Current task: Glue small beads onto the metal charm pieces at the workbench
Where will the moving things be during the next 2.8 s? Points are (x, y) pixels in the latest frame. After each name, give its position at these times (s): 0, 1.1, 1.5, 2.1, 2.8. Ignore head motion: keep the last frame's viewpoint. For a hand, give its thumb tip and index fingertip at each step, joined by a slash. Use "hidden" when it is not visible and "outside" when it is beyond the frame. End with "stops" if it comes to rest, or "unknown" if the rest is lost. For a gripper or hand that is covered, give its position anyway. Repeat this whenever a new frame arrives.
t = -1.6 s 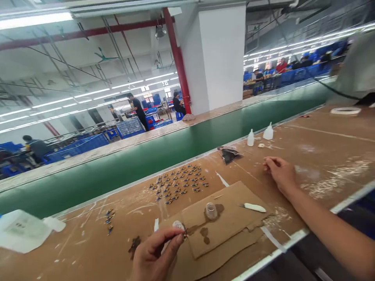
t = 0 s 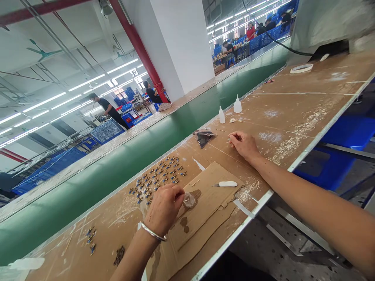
small metal charm: (186, 196) outside (146, 254) (183, 194) (188, 193)
left hand: (180, 195)/(185, 201) outside (142, 256)/(142, 254) (182, 194)/(180, 197) (183, 192)/(186, 196)

